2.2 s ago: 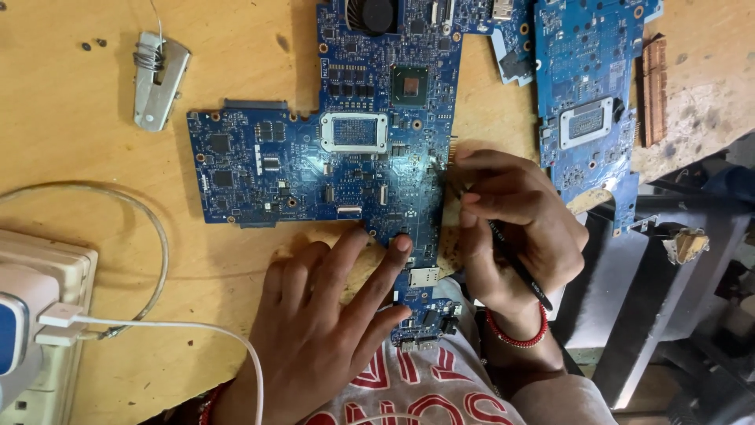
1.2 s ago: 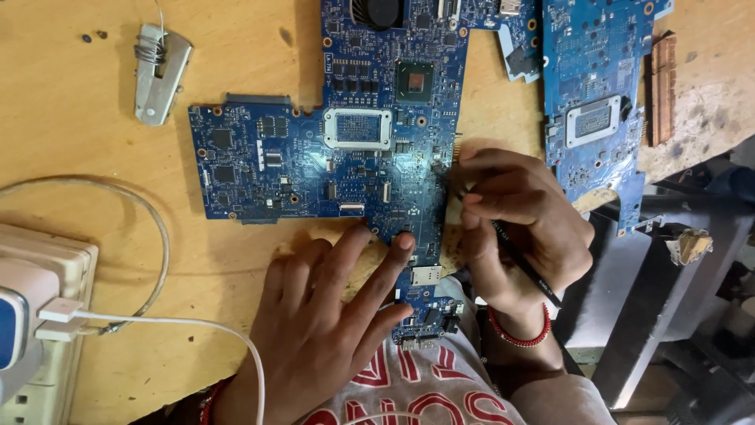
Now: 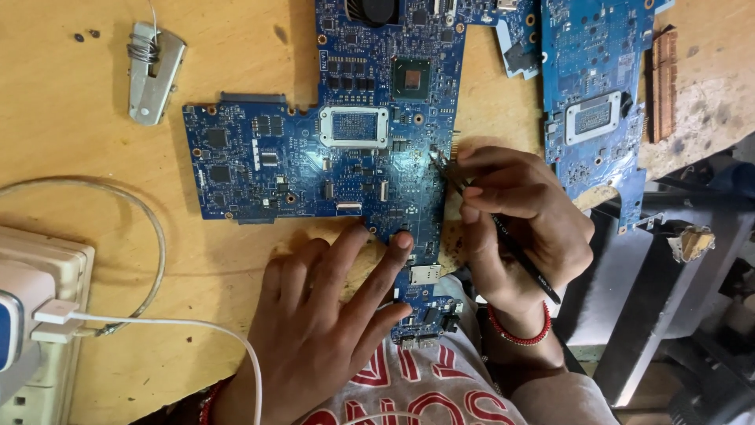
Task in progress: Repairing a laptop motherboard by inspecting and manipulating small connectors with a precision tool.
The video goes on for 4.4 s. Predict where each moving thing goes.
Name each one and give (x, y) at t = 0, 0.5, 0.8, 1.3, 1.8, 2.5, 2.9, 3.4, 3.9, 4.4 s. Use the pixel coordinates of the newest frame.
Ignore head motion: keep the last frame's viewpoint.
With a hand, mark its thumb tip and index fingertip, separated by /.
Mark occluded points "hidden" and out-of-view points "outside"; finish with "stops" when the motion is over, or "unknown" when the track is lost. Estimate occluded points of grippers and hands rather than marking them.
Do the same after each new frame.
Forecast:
black precision tweezers: (497, 226) (500, 226) (497, 223) (497, 226) (497, 227) (502, 221) (505, 219) (524, 215) (542, 177) (547, 179)
right hand: (472, 201)/(467, 205) (475, 200)/(474, 202) (474, 200)/(470, 201) (470, 204)/(468, 208) (474, 209)/(470, 208) (485, 200)/(482, 205) (484, 201)/(479, 202) (488, 182)/(487, 185) (497, 176)/(507, 150) (504, 178)/(500, 164)

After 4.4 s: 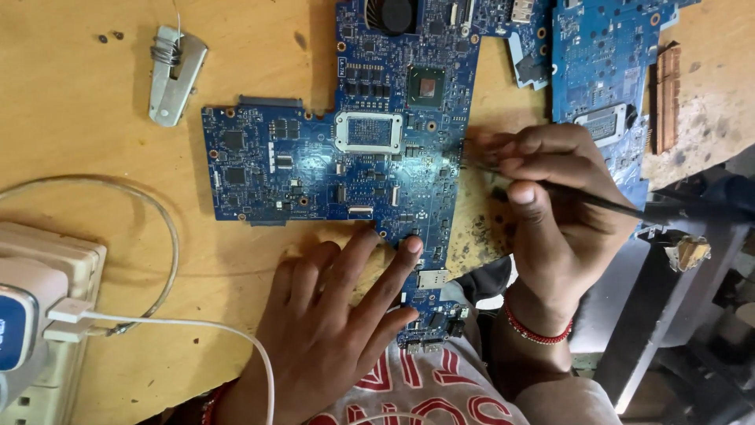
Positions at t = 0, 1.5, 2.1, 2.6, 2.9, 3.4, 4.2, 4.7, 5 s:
black precision tweezers: (557, 189) (566, 182) (570, 185) (569, 185) (569, 187) (574, 189) (577, 184) (580, 192) (583, 195)
left hand: (417, 314)/(414, 243) (418, 313)/(415, 243) (418, 315)/(415, 242) (418, 315)/(417, 244) (418, 315)/(416, 244) (418, 319)/(417, 245) (406, 316)/(450, 278) (410, 318)/(448, 268) (419, 312)/(441, 267)
right hand: (516, 186)/(510, 173) (519, 173)/(520, 168) (522, 178)/(526, 170) (521, 179)/(521, 171) (525, 178)/(523, 173) (528, 181)/(528, 177) (536, 181)/(535, 173) (540, 187)/(537, 175) (542, 190)/(538, 173)

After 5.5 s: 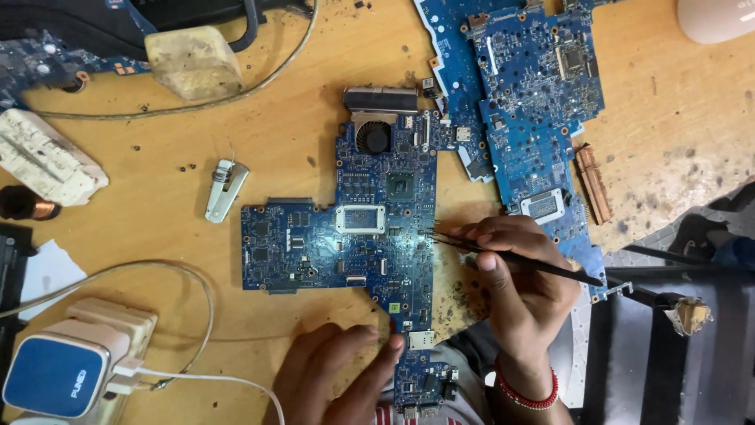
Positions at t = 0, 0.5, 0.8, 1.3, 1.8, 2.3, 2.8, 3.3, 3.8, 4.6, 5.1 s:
black precision tweezers: (514, 257) (517, 252) (501, 235) (489, 223) (471, 195) (471, 201) (450, 216) (450, 215) (443, 215) (423, 218) (412, 223)
left hand: (393, 357)/(392, 338) (393, 376)/(376, 368) (363, 353)/(353, 375) (384, 335)/(353, 363) (365, 330)/(351, 365) (412, 362)/(359, 365) (403, 363)/(349, 372) (403, 360)/(349, 371) (399, 351)/(349, 371) (401, 364)/(351, 365) (402, 372)/(352, 369)
right hand: (484, 257)/(482, 246) (480, 245)/(475, 237) (467, 221)/(477, 207) (463, 194)/(474, 179) (460, 195)/(456, 192) (450, 180)/(454, 175) (439, 219)/(432, 222) (434, 214)/(427, 215) (432, 214)/(427, 210) (406, 221)/(400, 205) (407, 219)/(401, 221)

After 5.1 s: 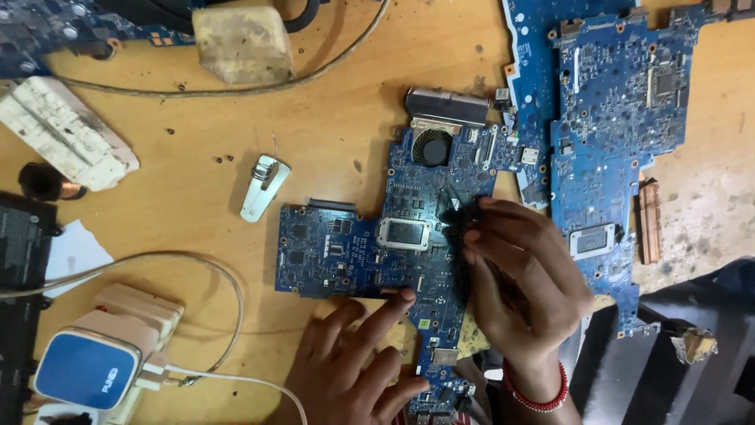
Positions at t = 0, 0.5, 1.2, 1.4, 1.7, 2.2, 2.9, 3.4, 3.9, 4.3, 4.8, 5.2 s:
black precision tweezers: (481, 248) (490, 258) (481, 252) (481, 248) (481, 250) (482, 255) (476, 229) (491, 237) (477, 239) (521, 254) (537, 243) (526, 247)
right hand: (476, 243)/(469, 243) (475, 255)/(473, 250) (466, 248)/(472, 254) (466, 251)/(474, 251) (463, 250)/(472, 250) (460, 256)/(472, 253) (469, 237)/(456, 220) (483, 243)/(477, 240) (484, 246)/(473, 245) (520, 241)/(513, 240) (528, 238)/(528, 231) (523, 245)/(516, 243)

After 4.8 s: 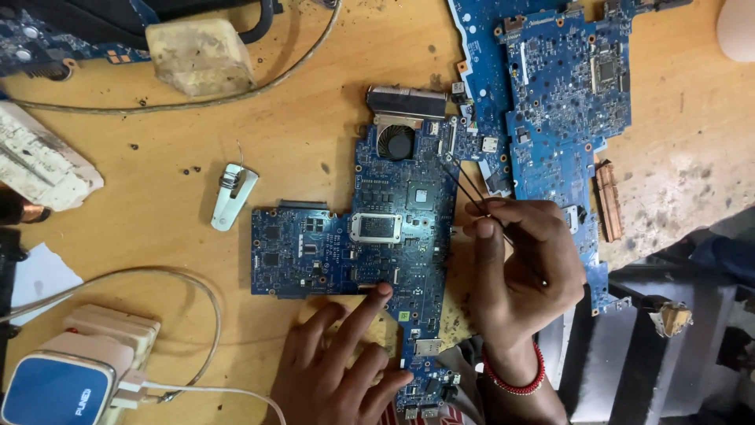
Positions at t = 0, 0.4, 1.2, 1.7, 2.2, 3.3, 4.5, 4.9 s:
black precision tweezers: (495, 223) (485, 228) (493, 238) (491, 244) (491, 244) (484, 238) (495, 246) (547, 243)
right hand: (487, 219)/(487, 212) (483, 226)/(476, 224) (489, 227)/(481, 231) (489, 232)/(478, 239) (492, 235)/(481, 241) (493, 233)/(480, 235) (496, 244)/(485, 242) (536, 238)/(537, 220)

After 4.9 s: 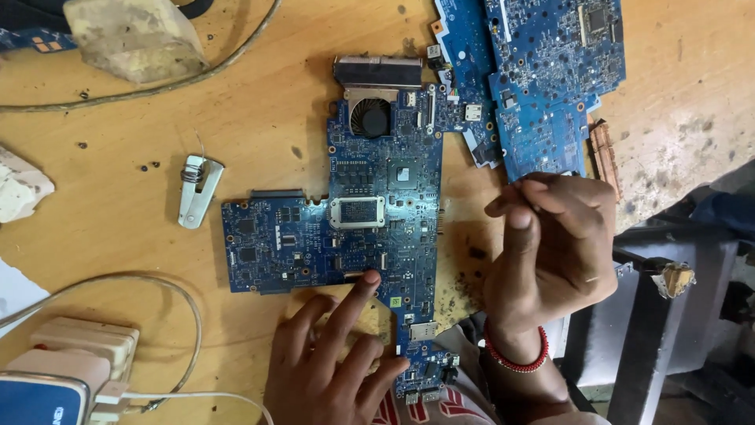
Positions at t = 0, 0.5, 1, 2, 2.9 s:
black precision tweezers: (537, 213) (532, 224) (525, 234) stops
right hand: (524, 209)/(525, 188) (469, 220)/(488, 215) (466, 231)/(478, 233) stops

